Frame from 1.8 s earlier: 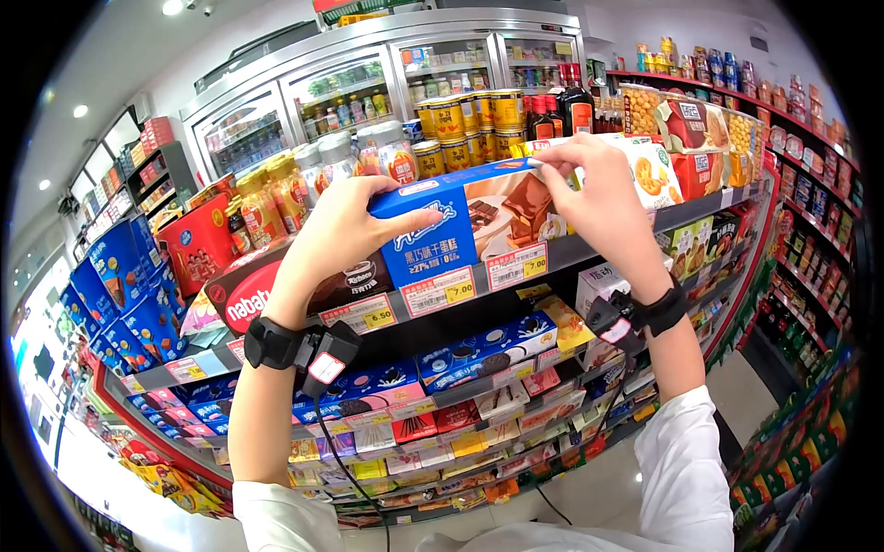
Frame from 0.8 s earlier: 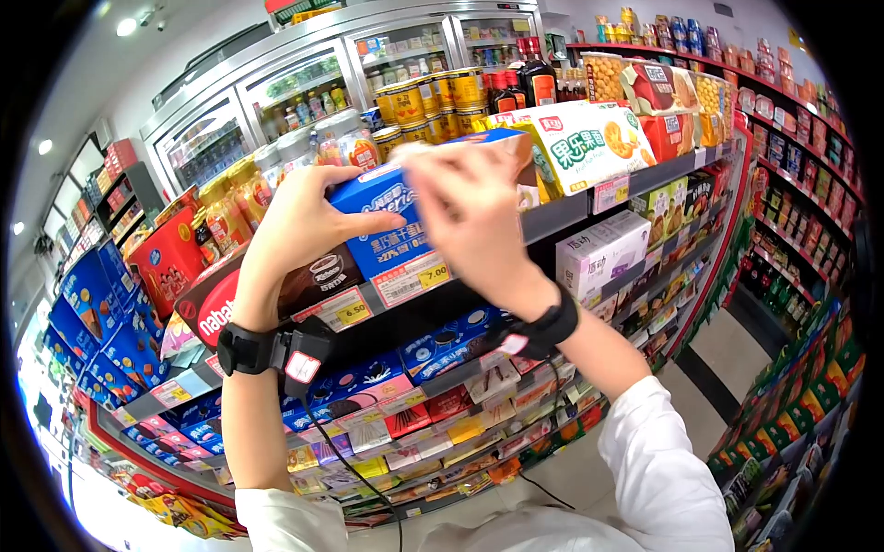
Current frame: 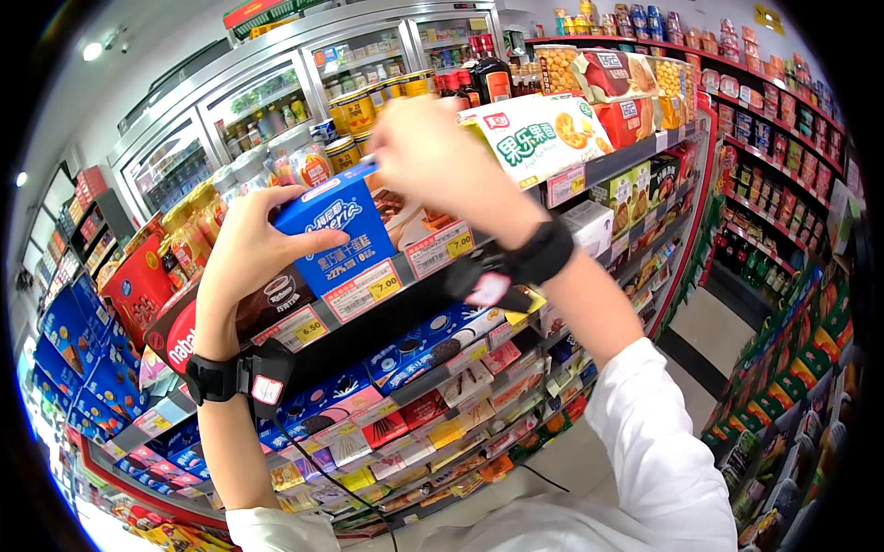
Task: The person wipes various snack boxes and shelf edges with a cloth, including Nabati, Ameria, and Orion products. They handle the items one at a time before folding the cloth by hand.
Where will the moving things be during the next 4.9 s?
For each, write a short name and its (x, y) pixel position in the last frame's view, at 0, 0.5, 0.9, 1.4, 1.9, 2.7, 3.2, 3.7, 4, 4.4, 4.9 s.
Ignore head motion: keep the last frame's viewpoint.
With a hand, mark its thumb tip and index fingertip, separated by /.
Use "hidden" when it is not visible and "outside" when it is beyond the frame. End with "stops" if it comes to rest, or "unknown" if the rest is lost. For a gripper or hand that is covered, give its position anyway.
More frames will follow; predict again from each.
small grey-white wiping cloth: hidden hidden hidden hidden (551, 145) (616, 128) (601, 199) (566, 222) (581, 214) (598, 205) (597, 219)
left hand: (338, 238)/(306, 198) (327, 242)/(308, 205) (332, 241)/(309, 202) (336, 239)/(300, 181) (330, 240)/(310, 190) (497, 158)/(480, 128) (567, 274)/(546, 240) (558, 265)/(514, 245) (550, 263)/(518, 246) (563, 265)/(522, 245) (551, 265)/(520, 247)
right hand: (385, 157)/(378, 155) (386, 155)/(381, 151) (357, 173)/(363, 160) (355, 174)/(360, 165) (565, 139)/(556, 125) (626, 131)/(622, 119) (610, 206)/(605, 198) (578, 228)/(571, 222) (550, 246)/(539, 239) (608, 210)/(601, 207) (545, 248)/(533, 243)

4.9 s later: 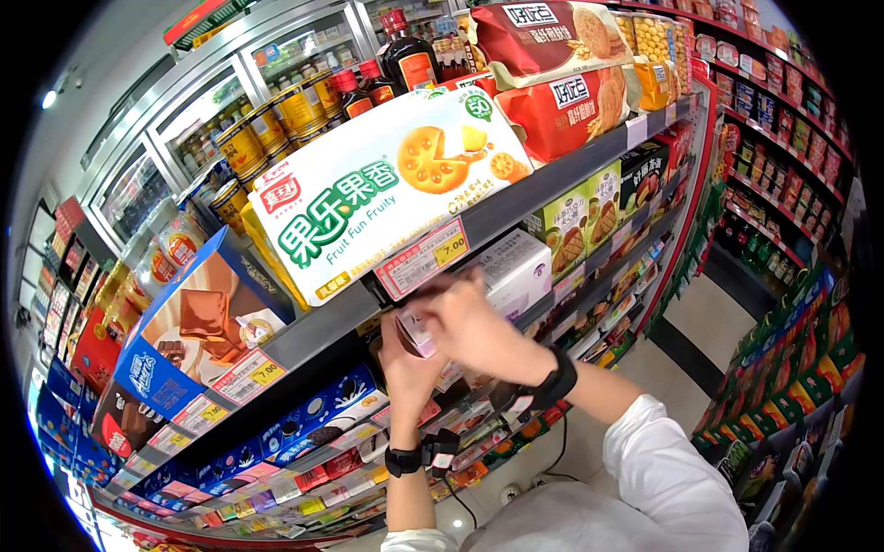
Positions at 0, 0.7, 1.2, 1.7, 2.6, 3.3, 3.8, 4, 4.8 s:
small grey-white wiping cloth: (521, 266) (519, 291) (548, 278) (629, 294) (694, 240) hidden hidden hidden hidden
left hand: (452, 332)/(409, 311) (460, 337)/(413, 309) (455, 338)/(411, 310) (472, 329)/(421, 302) (645, 206)/(642, 177) (638, 193)/(619, 168) (635, 202)/(618, 172) (631, 193)/(616, 175) (655, 165)/(655, 150)
right hand: (433, 320)/(418, 312) (510, 308)/(517, 294) (544, 288)/(550, 275) (628, 309)/(633, 297) (695, 247)/(696, 239) (657, 150)/(653, 143) (636, 167)/(635, 159) (647, 162)/(645, 155) (665, 166)/(660, 146)

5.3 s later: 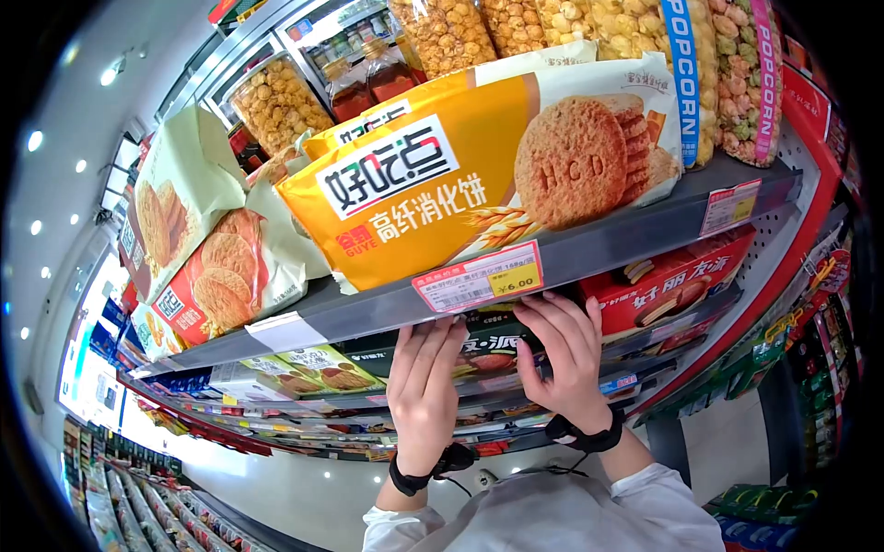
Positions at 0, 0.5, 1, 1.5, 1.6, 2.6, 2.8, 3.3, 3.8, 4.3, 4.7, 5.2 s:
left hand: (441, 360)/(455, 324) (464, 349)/(492, 323) (358, 365)/(370, 346) (438, 365)/(437, 316) (416, 368)/(429, 326) (517, 342)/(514, 302) (499, 334)/(491, 311) (396, 332)/(388, 318) (483, 327)/(483, 322) (547, 325)/(542, 289) (559, 328)/(571, 298) (555, 327)/(557, 296)
right hand: (525, 344)/(521, 308) (526, 345)/(522, 310) (527, 344)/(525, 311) (530, 340)/(530, 311) (532, 340)/(529, 311) (522, 355)/(519, 312) (518, 354)/(519, 316) (526, 350)/(522, 311) (524, 349)/(524, 312) (575, 346)/(576, 302) (581, 330)/(580, 294) (578, 317)/(575, 292)

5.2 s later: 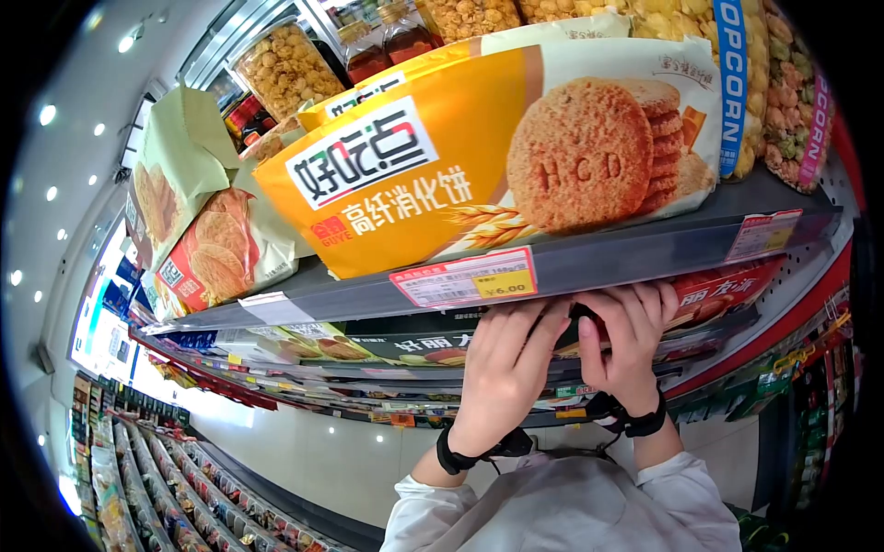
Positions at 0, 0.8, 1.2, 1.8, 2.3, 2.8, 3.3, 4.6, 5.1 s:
small grey-white wiping cloth: hidden (380, 345) (403, 339) (563, 345) (412, 356) (513, 350) (485, 356) (419, 364) (453, 364)
left hand: (554, 328)/(560, 297) (386, 354)/(378, 348) (401, 347)/(388, 335) (561, 358)/(571, 346) (412, 362)/(412, 360) (500, 358)/(510, 350) (476, 361)/(488, 357) (419, 371)/(416, 360) (439, 370)/(446, 365)

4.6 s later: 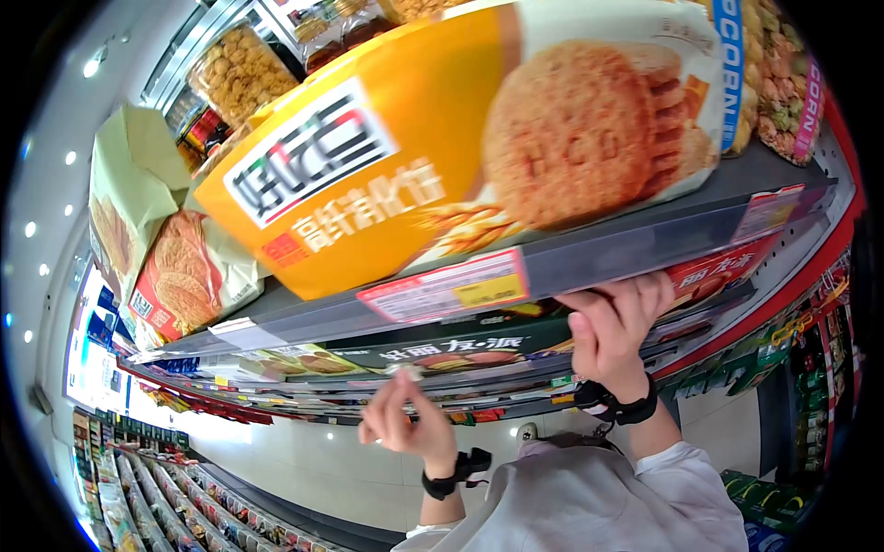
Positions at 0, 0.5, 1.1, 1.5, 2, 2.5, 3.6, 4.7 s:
small grey-white wiping cloth: (406, 373) (442, 369) (467, 392) (629, 285) (729, 246) (776, 233) (754, 236) (726, 283)
left hand: (406, 380)/(402, 369) (428, 377)/(434, 371) (455, 401)/(463, 391) (610, 301)/(625, 284) (726, 249)/(727, 238) (766, 236)/(771, 224) (743, 244)/(749, 236) (712, 303)/(727, 292)
right hand: (568, 313)/(558, 285) (579, 311)/(572, 279) (693, 304)/(706, 255) (732, 279)/(736, 242) (748, 356)/(759, 331) (756, 298)/(788, 241) (766, 258)/(760, 217) (758, 260)/(764, 221)

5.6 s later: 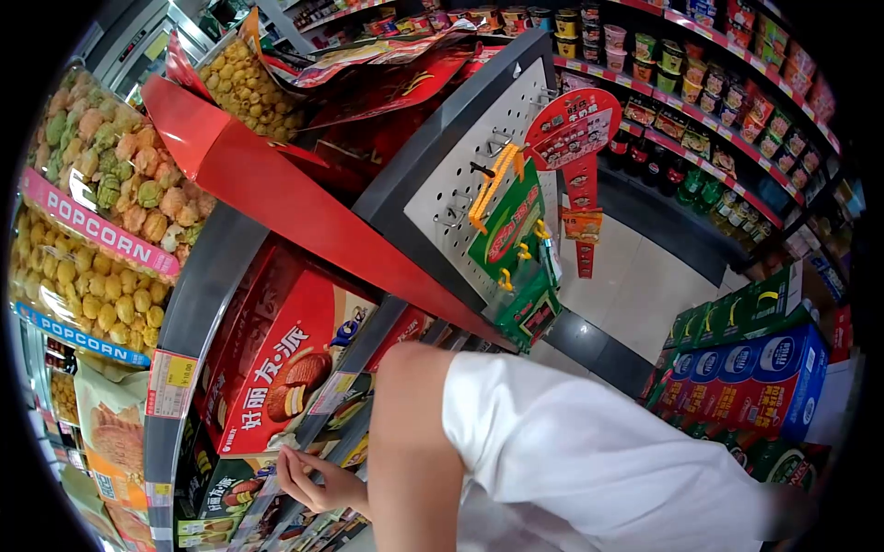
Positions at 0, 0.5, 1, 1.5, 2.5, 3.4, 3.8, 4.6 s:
small grey-white wiping cloth: (283, 443) (283, 444) (321, 352) (301, 390) (252, 443) (377, 395) (377, 368) hidden
left hand: (289, 452)/(282, 449) (298, 454)/(288, 451) (338, 365)/(331, 361) (310, 406)/(305, 397) (263, 447)/(251, 443) (386, 409)/(379, 404) (388, 383)/(380, 376) (396, 374)/(380, 354)
right hand: (276, 524)/(248, 527) (324, 523)/(310, 527) (295, 325)/(268, 309) (288, 314)/(269, 307) (289, 317)/(271, 311) (294, 324)/(267, 311) (348, 338)/(281, 329) (450, 347)/(406, 320)

